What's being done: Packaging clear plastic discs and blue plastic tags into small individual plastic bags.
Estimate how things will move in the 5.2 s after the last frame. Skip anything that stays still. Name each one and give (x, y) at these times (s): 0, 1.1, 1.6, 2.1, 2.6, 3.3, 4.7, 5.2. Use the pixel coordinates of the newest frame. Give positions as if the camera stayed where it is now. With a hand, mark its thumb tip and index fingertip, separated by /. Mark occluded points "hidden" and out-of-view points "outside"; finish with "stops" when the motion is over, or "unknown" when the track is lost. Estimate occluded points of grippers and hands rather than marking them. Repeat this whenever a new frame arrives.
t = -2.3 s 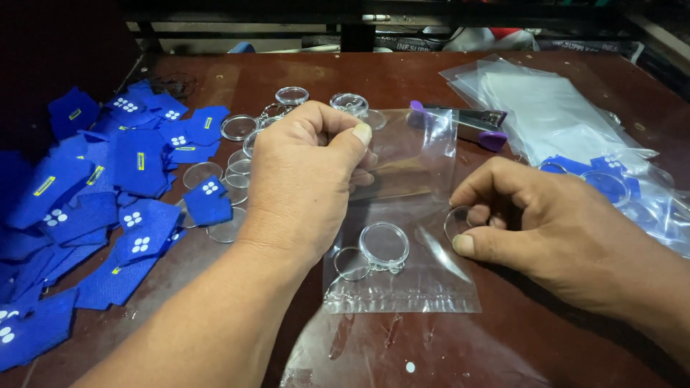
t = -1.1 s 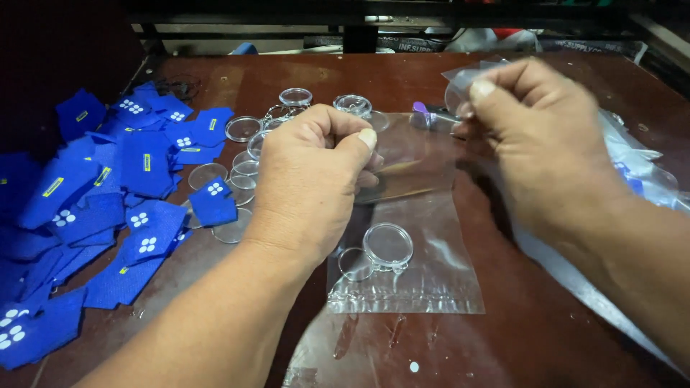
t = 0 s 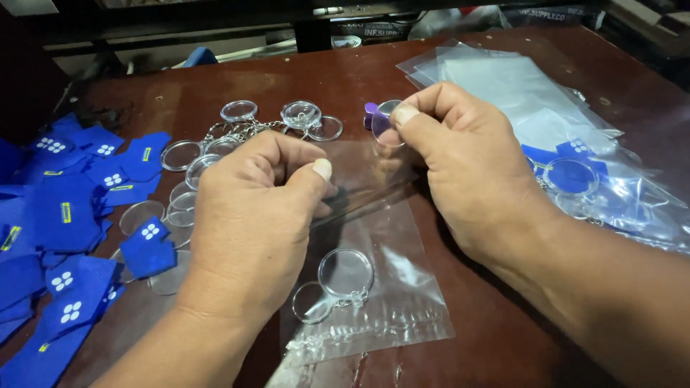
clear plastic disc: (391, 123) (390, 129) (385, 136) (388, 132) (392, 122) (382, 147) (380, 160) (384, 150)
right hand: (395, 110)/(394, 130) (396, 115)/(392, 128) (388, 122)/(390, 137) (394, 118)/(391, 132) (396, 106)/(397, 126) (388, 132)/(390, 154) (381, 147)/(388, 165) (388, 134)/(392, 151)

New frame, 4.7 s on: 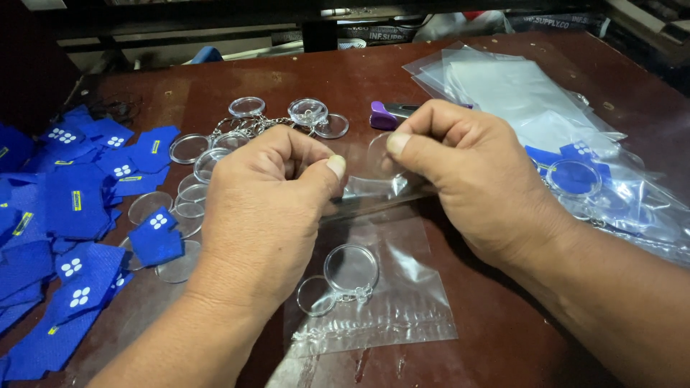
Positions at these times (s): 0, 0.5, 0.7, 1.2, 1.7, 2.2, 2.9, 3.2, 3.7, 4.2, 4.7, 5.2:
clear plastic disc: (386, 154) (391, 145) (389, 148) (389, 148) (385, 159) (393, 144) (397, 138) (391, 143) (391, 133) (374, 169) (401, 126) (397, 230)
right hand: (388, 141)/(394, 159) (395, 129)/(399, 146) (391, 132)/(394, 152) (391, 129)/(398, 152) (388, 139)/(393, 163) (401, 124)/(400, 146) (403, 120)/(405, 145) (398, 125)/(399, 148) (398, 116)/(397, 138) (379, 152)/(384, 173) (408, 109)/(413, 133) (393, 161)/(381, 145)

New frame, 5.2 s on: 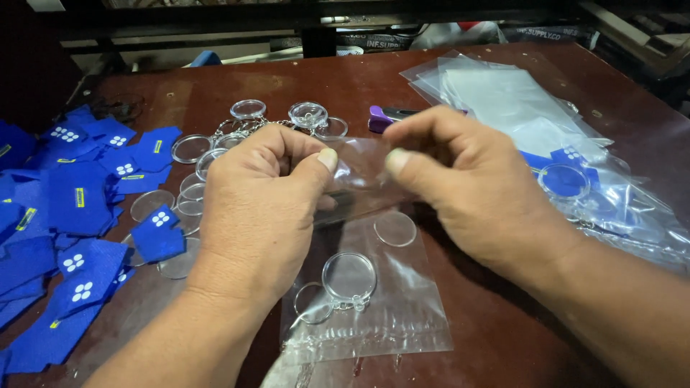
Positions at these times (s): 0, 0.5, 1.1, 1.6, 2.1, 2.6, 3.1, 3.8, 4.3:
clear plastic disc: (395, 228) (395, 228) (412, 229) (434, 141) (371, 154) (380, 137) (384, 117) (378, 131) (374, 156)
right hand: (391, 162)/(379, 146) (411, 219)/(392, 198) (400, 244)/(407, 225) (437, 131)/(443, 140) (369, 144)/(368, 153) (380, 128)/(384, 136) (386, 104)/(390, 112) (378, 125)/(381, 130) (375, 145)/(372, 156)

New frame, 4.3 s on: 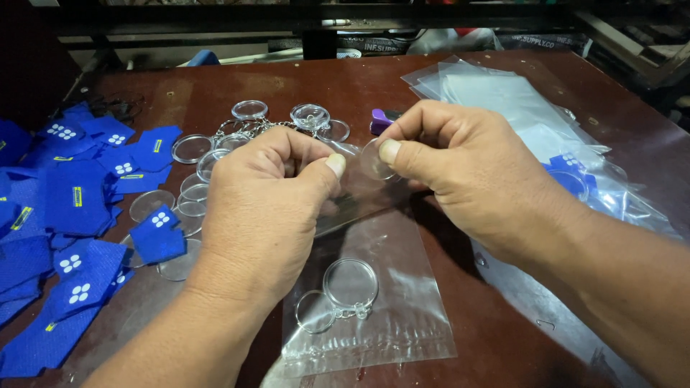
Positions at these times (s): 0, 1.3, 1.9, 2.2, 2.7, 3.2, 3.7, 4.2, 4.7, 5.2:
clear plastic bag with keychain: (369, 257) (366, 258) (370, 256) (369, 254) (368, 252) (365, 242) (355, 159) (370, 129) (381, 215) (369, 222)
clear plastic disc: (378, 160) (391, 158) (385, 155) (384, 149) (381, 157) (393, 196) (406, 175) (403, 208) (417, 277) (406, 288)
left hand: (337, 162)/(339, 171) (333, 161)/(338, 172) (330, 159)/(335, 169) (325, 152)/(329, 161) (323, 151)/(330, 160) (321, 143)/(325, 152) (282, 94)/(306, 144) (337, 147)/(339, 154) (333, 199)/(332, 208) (319, 162)/(318, 170)
right hand: (379, 148)/(377, 159) (400, 146)/(394, 151) (393, 138)/(382, 145) (390, 132)/(382, 133) (383, 141)/(379, 145) (394, 136)/(379, 127) (407, 11)/outside (453, 10)/(415, 43) (397, 187)/(402, 190) (397, 190)/(393, 191)

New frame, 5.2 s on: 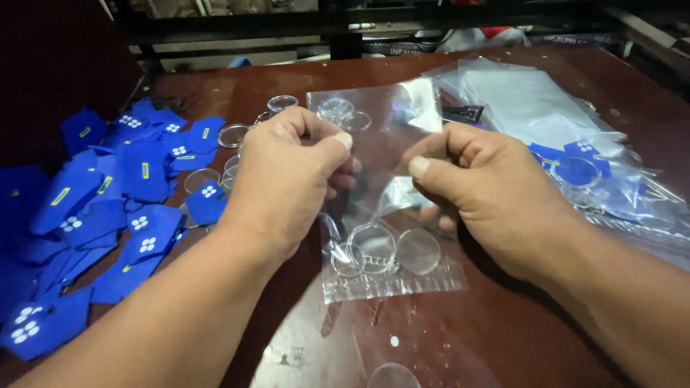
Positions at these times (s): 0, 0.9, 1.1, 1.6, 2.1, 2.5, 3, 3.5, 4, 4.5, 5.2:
clear plastic bag with keychain: (386, 194) (387, 198) (388, 200) (386, 203) (388, 203) (386, 206) (397, 223) (404, 233) (398, 225) (402, 225) (385, 212)
clear plastic disc: (417, 251) (417, 254) (417, 254) (416, 254) (417, 256) (413, 255) (425, 268) (422, 277) (421, 277) (425, 278) (413, 262)
blue tag with four white dots: (148, 244) (148, 244) (148, 244) (148, 244) (148, 244) (148, 244) (148, 244) (148, 244) (164, 165) (232, 67) (447, 103)
left hand: (344, 140)/(342, 146) (343, 149)/(350, 150) (346, 150)/(353, 151) (345, 141)/(347, 154) (345, 136)/(353, 149) (342, 144)/(346, 159) (339, 184)/(360, 170) (359, 192)/(375, 177) (351, 187)/(362, 199) (364, 157)/(362, 164) (345, 150)/(350, 162)
right hand: (412, 167)/(408, 168) (420, 167)/(413, 160) (412, 158)/(408, 164) (407, 156)/(408, 154) (409, 141)/(413, 141) (426, 113)/(432, 90) (259, 118)/(239, 114) (165, 213)/(123, 209) (196, 160)/(203, 158) (252, 87)/(276, 89) (439, 120)/(456, 120)

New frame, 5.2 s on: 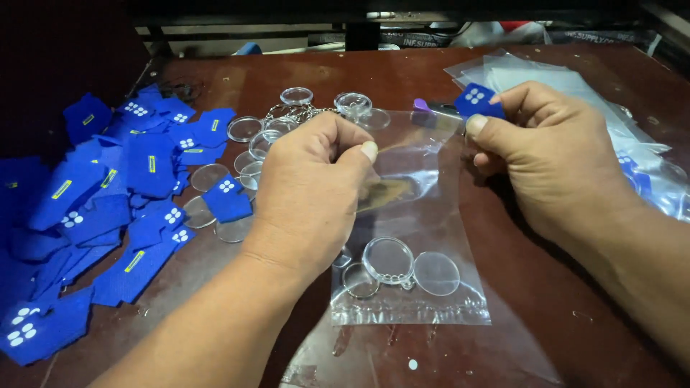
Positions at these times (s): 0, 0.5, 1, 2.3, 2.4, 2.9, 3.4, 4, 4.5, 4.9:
clear plastic bag with keychain: (406, 219) (406, 216) (406, 213) (413, 211) (415, 209) (408, 208) (392, 211) (390, 217) (391, 223) (388, 224)
clear plastic disc: (436, 274) (434, 271) (434, 268) (441, 244) (442, 245) (433, 246) (415, 259) (414, 263) stops
blue tag with four white dots: (479, 102) (461, 115) (461, 111) (429, 106) (424, 109) (423, 115) (430, 110) (422, 118) (426, 114) (425, 93)
left hand: (365, 150)/(371, 163) (360, 155)/(369, 149) (362, 157)/(372, 150) (364, 153)/(374, 149) (361, 156)/(373, 157) (361, 138)/(360, 156) (355, 142)/(365, 149) (367, 136)/(370, 150) (364, 148)/(366, 161) (360, 145)/(365, 151)
right hand: (468, 120)/(487, 121) (478, 120)/(463, 109) (479, 108)/(483, 119) (439, 108)/(450, 110) (437, 114)/(447, 112) (435, 117)/(443, 120) (444, 112)/(447, 117) (437, 122)/(444, 122) (444, 116)/(446, 117) (441, 92)/(443, 99)

